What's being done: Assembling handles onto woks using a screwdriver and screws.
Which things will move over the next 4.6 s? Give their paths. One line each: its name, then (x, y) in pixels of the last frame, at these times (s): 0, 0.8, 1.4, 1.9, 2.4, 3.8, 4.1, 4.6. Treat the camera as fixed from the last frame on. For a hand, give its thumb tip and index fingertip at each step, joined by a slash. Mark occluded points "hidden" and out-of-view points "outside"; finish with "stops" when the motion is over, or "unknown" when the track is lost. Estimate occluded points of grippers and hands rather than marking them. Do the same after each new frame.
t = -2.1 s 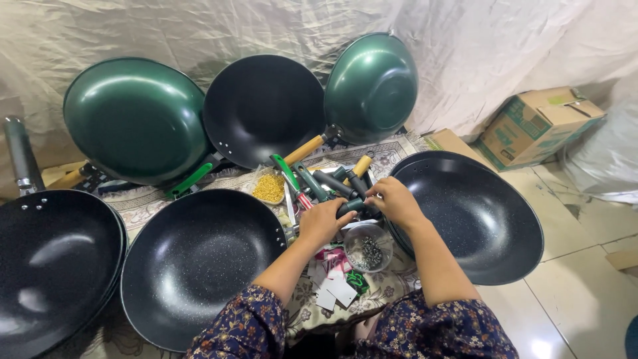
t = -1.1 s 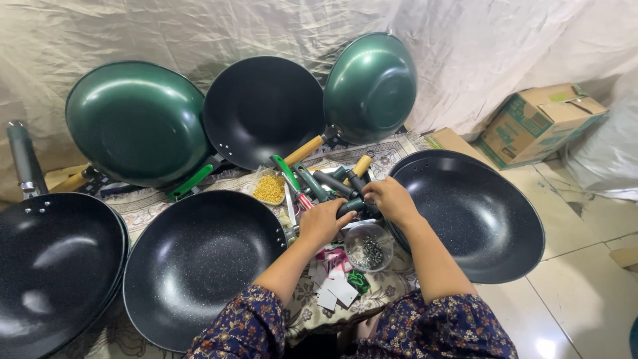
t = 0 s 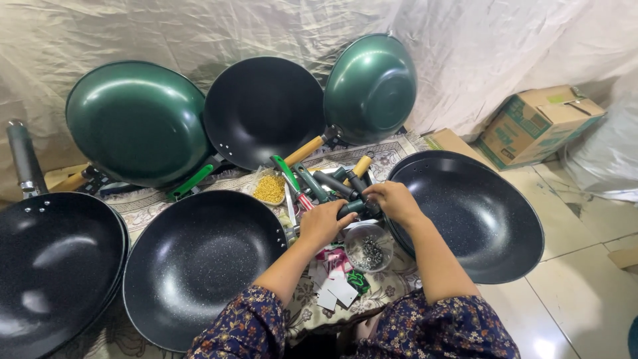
right hand: (368, 196)/(364, 193) (371, 208)/(368, 200) (366, 198)/(367, 199) (370, 217)/(369, 196) (371, 204)/(365, 197) (366, 201)/(366, 200) (366, 201)/(366, 194) (374, 210)/(370, 198)

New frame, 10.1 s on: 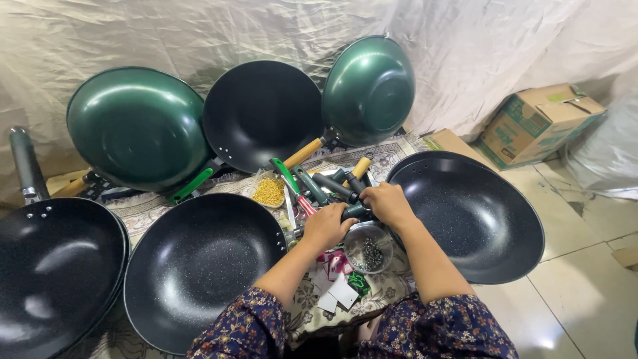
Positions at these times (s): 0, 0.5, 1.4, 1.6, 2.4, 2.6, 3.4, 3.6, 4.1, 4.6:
right hand: (364, 200)/(365, 198) (369, 208)/(367, 205) (372, 219)/(369, 203) (374, 209)/(368, 204) (369, 206)/(365, 205) (372, 211)/(367, 205) (371, 218)/(369, 203) (374, 215)/(370, 205) (367, 199)/(363, 199) (372, 202)/(363, 201)

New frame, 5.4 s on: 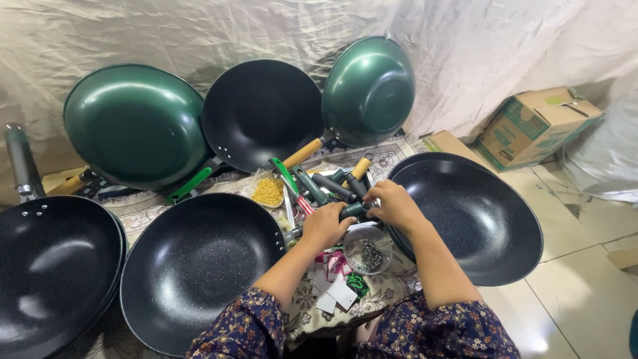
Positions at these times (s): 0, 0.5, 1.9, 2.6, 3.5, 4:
left hand: (354, 218)/(346, 208) (353, 217)/(345, 206) (351, 218)/(345, 206) (342, 225)/(344, 204) stops
right hand: (370, 214)/(369, 203) (371, 211)/(368, 202) (364, 201)/(369, 205) (362, 200)/(369, 201) (372, 212)/(366, 204) (370, 212)/(364, 205)

